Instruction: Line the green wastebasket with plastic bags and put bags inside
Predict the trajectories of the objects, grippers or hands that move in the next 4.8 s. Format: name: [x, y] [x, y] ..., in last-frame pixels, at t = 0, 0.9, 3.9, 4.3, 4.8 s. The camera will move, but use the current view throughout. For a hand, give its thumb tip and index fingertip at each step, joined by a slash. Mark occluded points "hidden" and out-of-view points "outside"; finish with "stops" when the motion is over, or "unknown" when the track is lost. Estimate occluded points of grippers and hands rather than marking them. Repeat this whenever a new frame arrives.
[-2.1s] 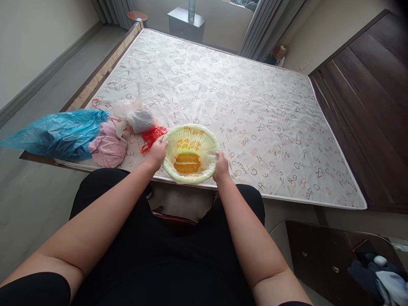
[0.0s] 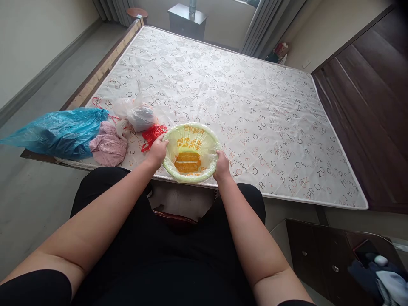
green plastic wastebasket: [191, 154] [191, 154] [198, 158] [187, 154] [188, 154]
white plastic bag with orange print: [191, 150] [191, 151] [200, 152] [187, 148] [188, 147]
left hand: [169, 140]/[172, 134] [169, 141]/[171, 133] [176, 132]/[175, 130] [158, 137]/[167, 139] [165, 140]/[170, 139]
right hand: [217, 151]/[216, 152] [217, 151]/[216, 152] [221, 161]/[221, 153] [217, 151]/[213, 149] unknown

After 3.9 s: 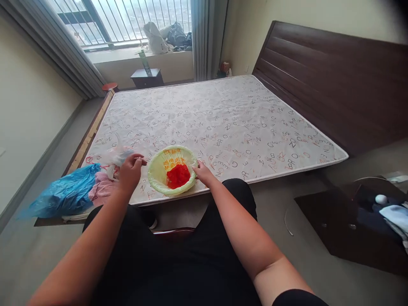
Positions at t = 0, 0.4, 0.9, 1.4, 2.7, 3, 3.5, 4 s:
green plastic wastebasket: [173, 172] [160, 172] [159, 172] [158, 171] [158, 171] [162, 173] [167, 175] [167, 182]
white plastic bag with orange print: [172, 167] [164, 167] [163, 166] [164, 166] [164, 167] [167, 169] [172, 173] [173, 183]
red plastic bag: [178, 176] [178, 176] [178, 176] [178, 176] [178, 176] [178, 181] [180, 184] [179, 185]
left hand: [146, 159]/[146, 157] [138, 168]/[147, 167] [143, 168]/[148, 166] [145, 170]/[147, 167] [147, 170]/[147, 167] [147, 170]/[150, 170] [158, 163]/[156, 162] [160, 163]/[159, 160]

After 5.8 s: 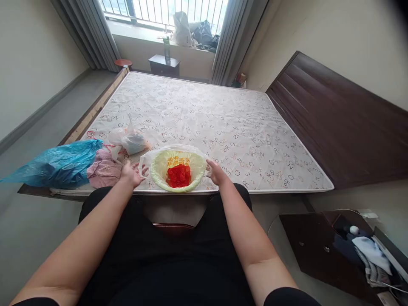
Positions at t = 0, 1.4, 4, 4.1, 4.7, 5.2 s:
white plastic bag with orange print: [177, 166] [170, 169] [179, 162] [177, 162] [166, 167] [175, 165]
left hand: [129, 161]/[140, 162] [140, 170]/[140, 170] unknown

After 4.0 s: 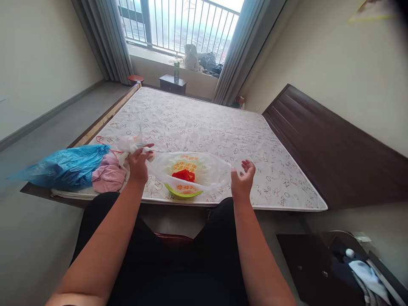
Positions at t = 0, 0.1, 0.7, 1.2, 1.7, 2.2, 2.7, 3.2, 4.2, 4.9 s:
white plastic bag with orange print: [187, 172] [186, 171] [176, 176] [183, 174] [189, 173] [190, 175] [191, 177] [186, 177] [184, 188] [188, 182]
right hand: [232, 168]/[241, 160] [219, 165]/[227, 151] [169, 153]/[163, 153] [185, 142]/[185, 135] [221, 159]/[221, 163] [228, 157]/[229, 148] [229, 156]/[242, 151] [222, 158]/[231, 151] [189, 175]/[189, 171] [197, 168]/[197, 169]

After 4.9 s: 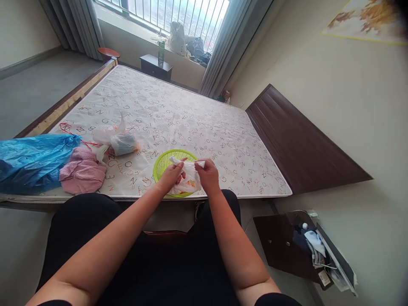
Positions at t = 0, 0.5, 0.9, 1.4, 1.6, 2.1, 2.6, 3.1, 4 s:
white plastic bag with orange print: [185, 178] [178, 183] [183, 186] [185, 183] [186, 182] [190, 180] [183, 176] [181, 174] [181, 168]
left hand: [184, 163]/[187, 159] [185, 165]/[188, 167] [189, 178]/[192, 174] [188, 175]/[191, 170] [188, 174]/[194, 170] [187, 173]/[191, 174] [192, 199]/[195, 202] [176, 210]/[179, 216] [155, 174]/[157, 175]
right hand: [195, 164]/[194, 165] [183, 177]/[181, 173] [186, 175]/[186, 172] [190, 171]/[187, 166] [196, 164]/[192, 165] [201, 162]/[204, 163] [195, 157]/[198, 160] [194, 155]/[196, 156] [200, 134]/[204, 137]

